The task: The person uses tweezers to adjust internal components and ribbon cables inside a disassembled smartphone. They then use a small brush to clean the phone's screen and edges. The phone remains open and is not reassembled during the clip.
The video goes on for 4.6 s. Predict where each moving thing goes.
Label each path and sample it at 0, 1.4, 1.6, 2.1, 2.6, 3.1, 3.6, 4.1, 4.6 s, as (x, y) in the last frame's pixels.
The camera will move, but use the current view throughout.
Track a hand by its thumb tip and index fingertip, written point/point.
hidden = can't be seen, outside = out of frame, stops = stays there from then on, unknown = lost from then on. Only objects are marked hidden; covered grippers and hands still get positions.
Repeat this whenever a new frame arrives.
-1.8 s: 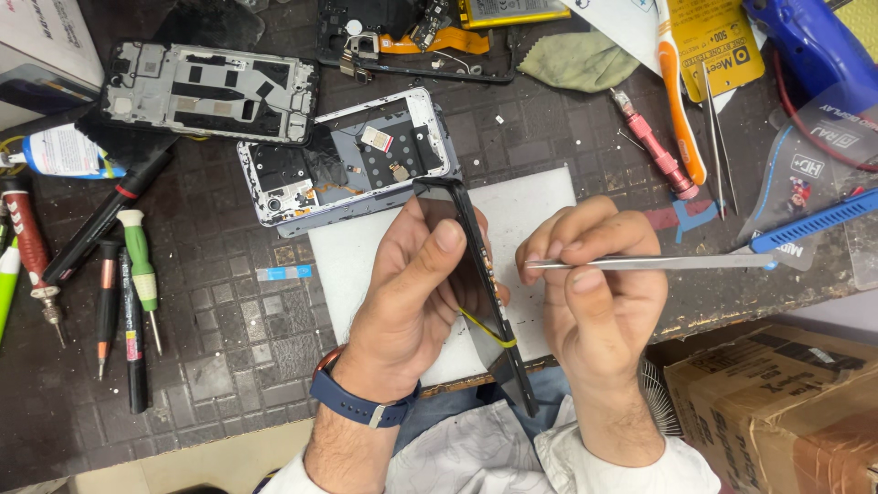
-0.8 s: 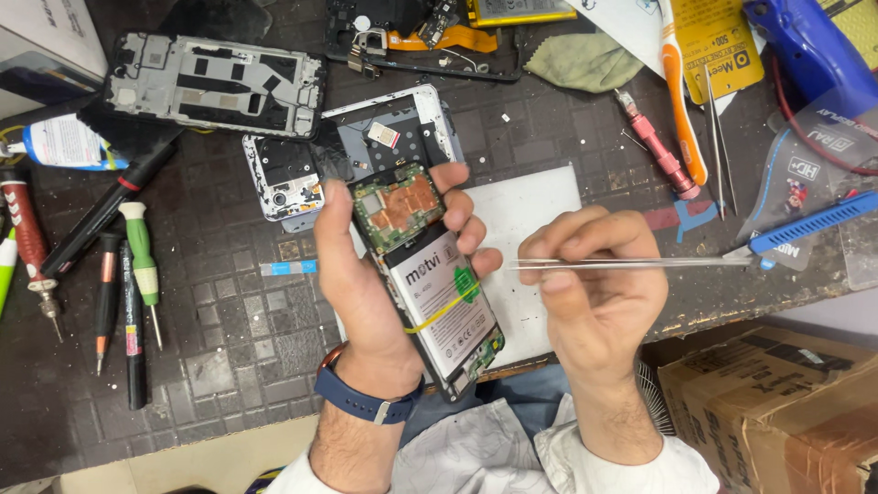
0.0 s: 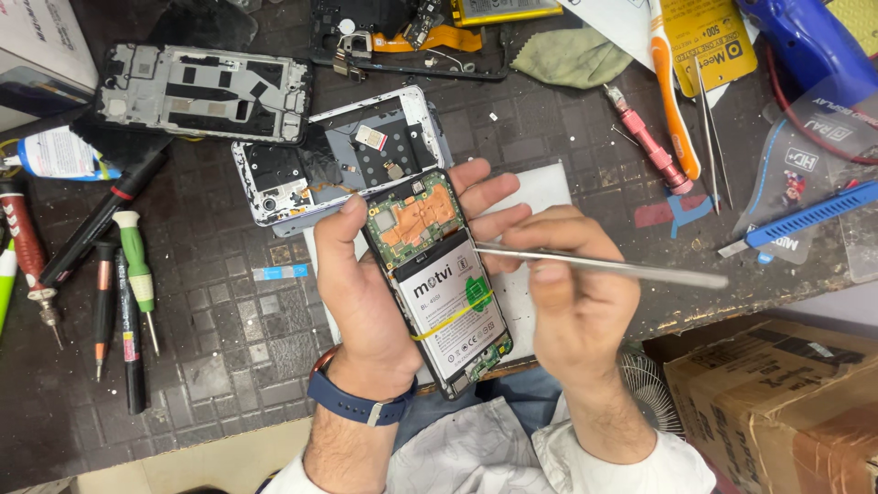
opened smartphone with white battery and yellow rubber band: (436, 281) (418, 294) (412, 295) (413, 292) (415, 288) stops
long silver metal tweezers: (601, 265) (526, 337) (522, 338) stops
left hand: (353, 197)/(480, 167) (327, 295)/(395, 216) (328, 304)/(393, 224) (332, 301)/(390, 226) stops
right hand: (540, 263)/(519, 240) (463, 328)/(485, 312) (457, 328)/(483, 312) (454, 327)/(479, 310) (452, 325)/(477, 309) stops

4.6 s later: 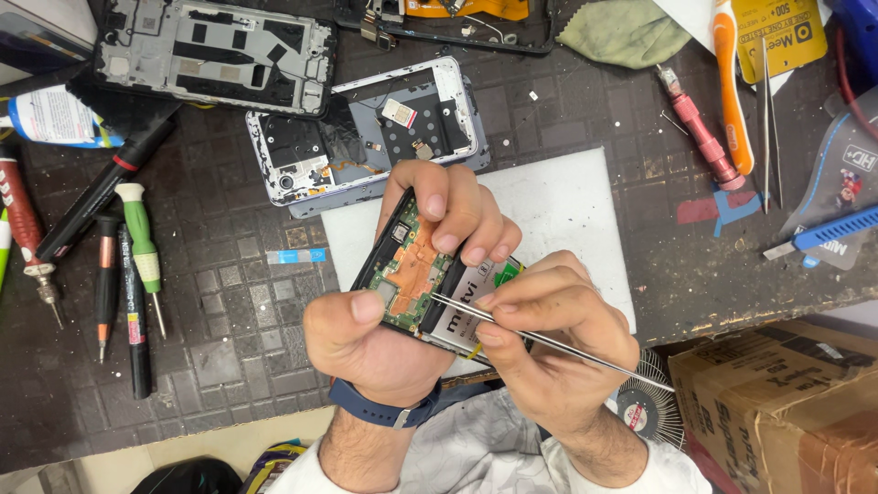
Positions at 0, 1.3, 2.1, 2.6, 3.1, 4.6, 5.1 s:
opened smartphone with white battery and yellow rubber band: (458, 294) (459, 292) (460, 288) (486, 298) (489, 289) (504, 314) (506, 313)
long silver metal tweezers: (553, 342) (554, 340) (560, 320) (597, 262) (613, 230) (597, 283) (599, 279)
left hand: (367, 304)/(423, 218) (373, 297)/(423, 218) (359, 258)/(436, 211) (400, 271)/(445, 181) (425, 276)/(439, 203) (425, 322)/(435, 213) (428, 321)/(437, 209)
right hand: (478, 320)/(508, 313) (477, 320)/(506, 312) (489, 307)/(512, 301) (547, 270)/(557, 270) (589, 234)/(582, 234) (542, 299)/(556, 283) (544, 295)/(559, 282)

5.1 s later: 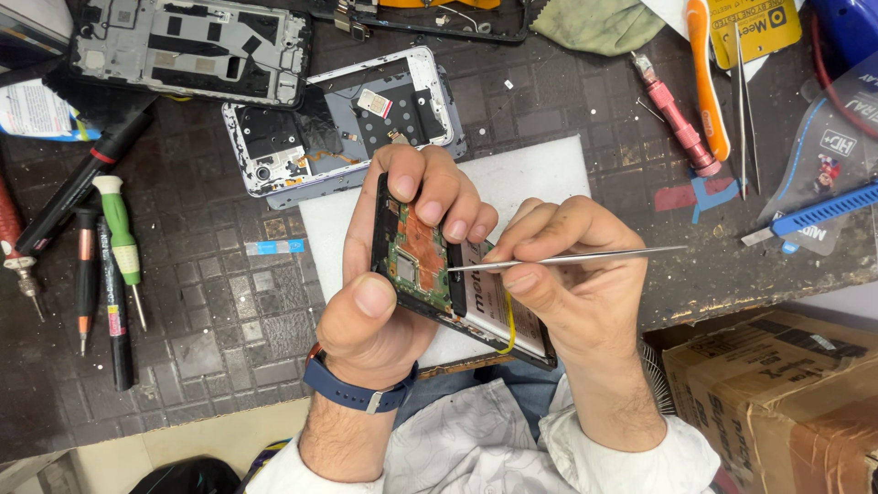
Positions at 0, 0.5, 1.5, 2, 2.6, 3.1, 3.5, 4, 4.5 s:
long silver metal tweezers: (568, 259) (569, 258) (569, 255) (568, 244) (575, 247) (557, 259) (498, 277) stops
left hand: (380, 291)/(401, 191) (380, 289)/(402, 193) (383, 290)/(404, 191) (394, 293)/(410, 185) (396, 296)/(411, 190) (391, 310)/(405, 199) (403, 319)/(409, 202) (411, 324)/(412, 204) (413, 330)/(414, 202)
right hand: (513, 276)/(531, 264) (516, 277)/(530, 262) (516, 273)/(534, 261) (524, 262)/(535, 253) (543, 257)/(545, 246) (572, 279)/(609, 224) (541, 295)/(511, 269) (531, 293)/(510, 273) (534, 292)/(513, 273)

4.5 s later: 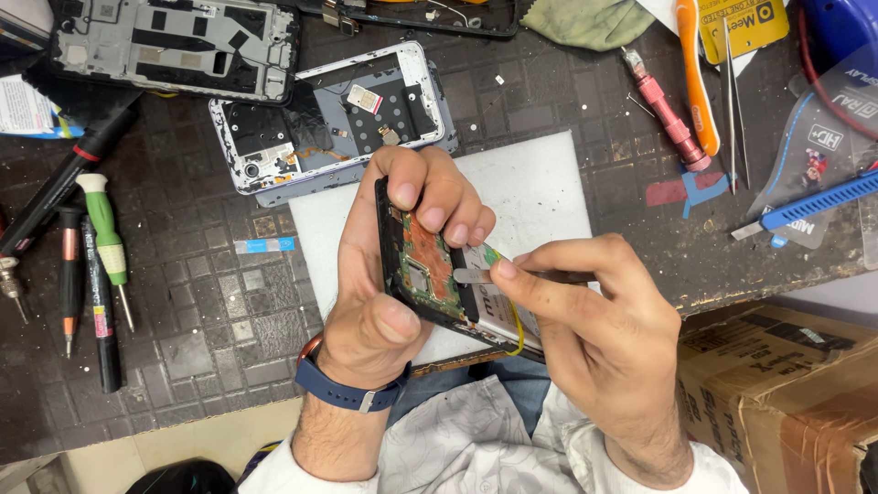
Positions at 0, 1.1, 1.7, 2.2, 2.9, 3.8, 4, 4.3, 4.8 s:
opened smartphone with white battery and yellow rubber band: (466, 288) (462, 269) (459, 265) (458, 265) (458, 258) (447, 264) (407, 260) (399, 256) (414, 256)
long silver metal tweezers: (488, 277) (476, 241) (466, 231) (466, 229) (465, 231) (479, 234) (580, 189) (673, 219) (630, 304)
left hand: (404, 322)/(404, 197) (385, 268)/(397, 187) (360, 242)/(390, 185) (367, 237)/(389, 183) (352, 243)/(390, 168) (343, 251)/(382, 189) (285, 245)/(338, 204) (279, 255)/(320, 212) (302, 261)/(331, 216)
right hand: (526, 287)/(505, 267) (521, 263)/(488, 249) (527, 262)/(483, 239) (523, 258)/(483, 237) (526, 260)/(482, 238) (526, 251)/(496, 224) (562, 209)/(558, 170) (621, 220)/(638, 212) (621, 303)/(632, 294)

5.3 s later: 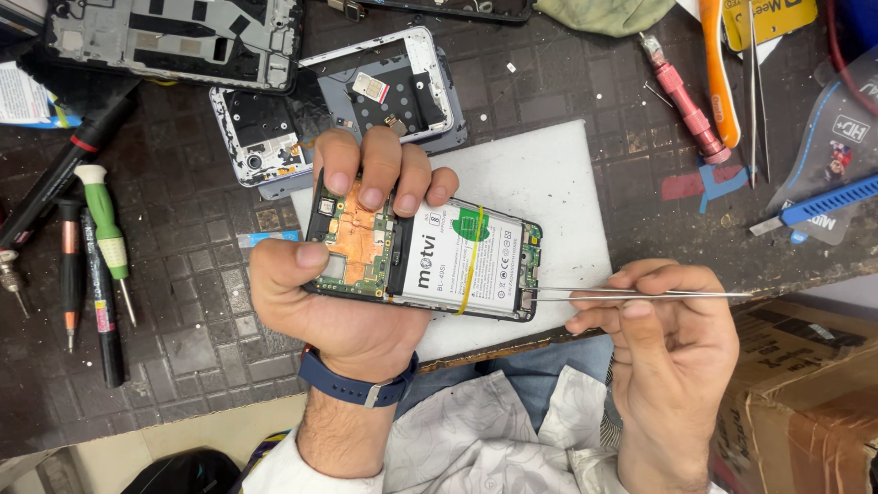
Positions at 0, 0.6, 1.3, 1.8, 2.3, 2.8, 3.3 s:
long silver metal tweezers: (641, 295) (641, 302) (630, 299) (633, 305) (631, 308) (634, 309) (656, 324)
right hand: (635, 295)/(641, 282) (650, 298)/(642, 292) (617, 294)/(637, 289) (626, 292)/(640, 292) (624, 293)/(642, 293) (626, 300)/(649, 297) (631, 316)/(663, 315)

